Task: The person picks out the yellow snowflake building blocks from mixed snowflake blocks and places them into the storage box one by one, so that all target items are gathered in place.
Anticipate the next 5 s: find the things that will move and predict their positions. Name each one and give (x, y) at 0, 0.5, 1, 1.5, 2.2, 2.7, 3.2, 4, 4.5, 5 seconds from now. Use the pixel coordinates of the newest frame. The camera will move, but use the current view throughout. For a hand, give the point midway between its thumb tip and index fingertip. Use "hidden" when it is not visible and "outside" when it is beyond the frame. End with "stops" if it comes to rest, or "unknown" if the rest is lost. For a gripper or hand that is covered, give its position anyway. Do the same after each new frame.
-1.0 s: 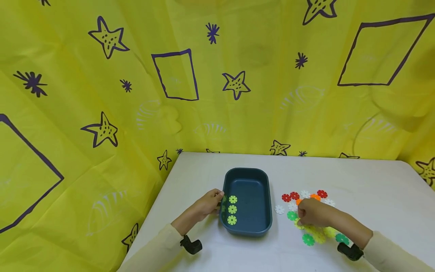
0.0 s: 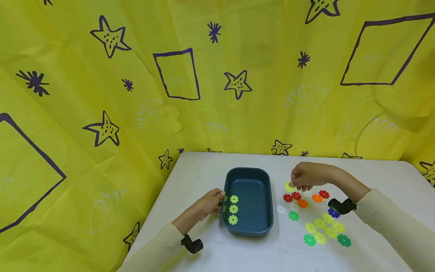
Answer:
yellow snowflake block: (290, 186) (267, 181) (250, 182) (241, 183) (236, 187) (235, 190) stops
right hand: (296, 189) (273, 183) (256, 183) (247, 184) (240, 188) (241, 191) (241, 192) (241, 192) (241, 191) (253, 183)

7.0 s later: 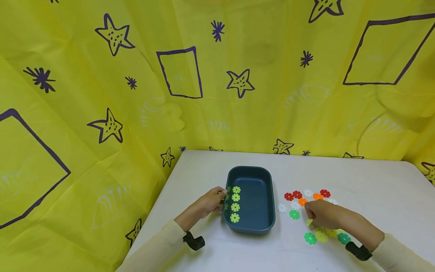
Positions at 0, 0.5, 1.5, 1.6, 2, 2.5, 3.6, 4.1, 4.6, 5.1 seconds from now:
yellow snowflake block: (311, 224) (311, 220) (301, 195) (297, 189) (273, 178) (250, 178) (239, 182) stops
right hand: (314, 224) (315, 218) (309, 197) (304, 191) (279, 180) (256, 179) (244, 184) (244, 186) (243, 186) (249, 180)

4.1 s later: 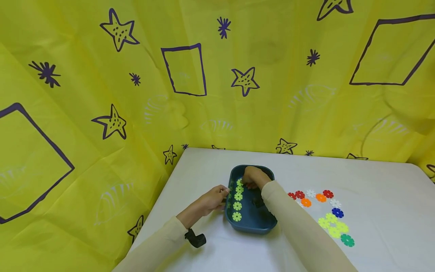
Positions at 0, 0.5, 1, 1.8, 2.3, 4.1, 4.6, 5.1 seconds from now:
right hand: (246, 185) (245, 185) (252, 179) (318, 189) (336, 213) unknown

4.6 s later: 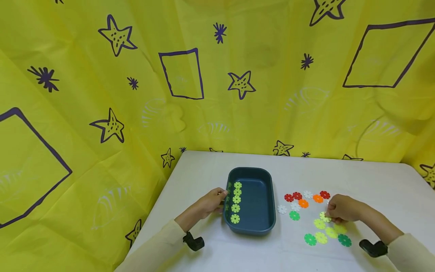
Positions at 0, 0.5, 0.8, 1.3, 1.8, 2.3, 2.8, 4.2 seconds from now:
yellow snowflake block: hidden (324, 214) (314, 204) (282, 192) (262, 194) (252, 199) (248, 209) (245, 221)

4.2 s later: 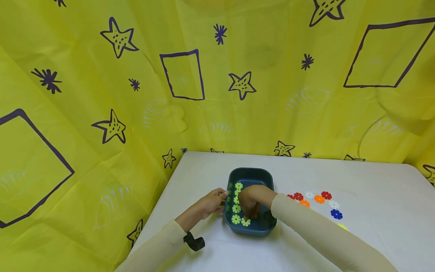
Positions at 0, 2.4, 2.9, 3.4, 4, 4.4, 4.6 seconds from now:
yellow snowflake block: hidden (320, 224) (320, 224) (316, 222) (311, 220) (310, 216) (309, 211)
right hand: (250, 220) (324, 225) (324, 223) unknown

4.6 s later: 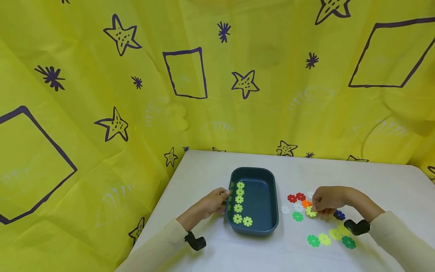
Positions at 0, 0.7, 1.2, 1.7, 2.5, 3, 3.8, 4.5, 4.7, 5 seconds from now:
yellow snowflake block: (311, 212) (293, 192) (267, 190) (255, 196) (248, 209) (246, 212) stops
right hand: (320, 212) (300, 194) (275, 192) (262, 198) (253, 208) (252, 211) (261, 197) (306, 209) (319, 220) (327, 237)

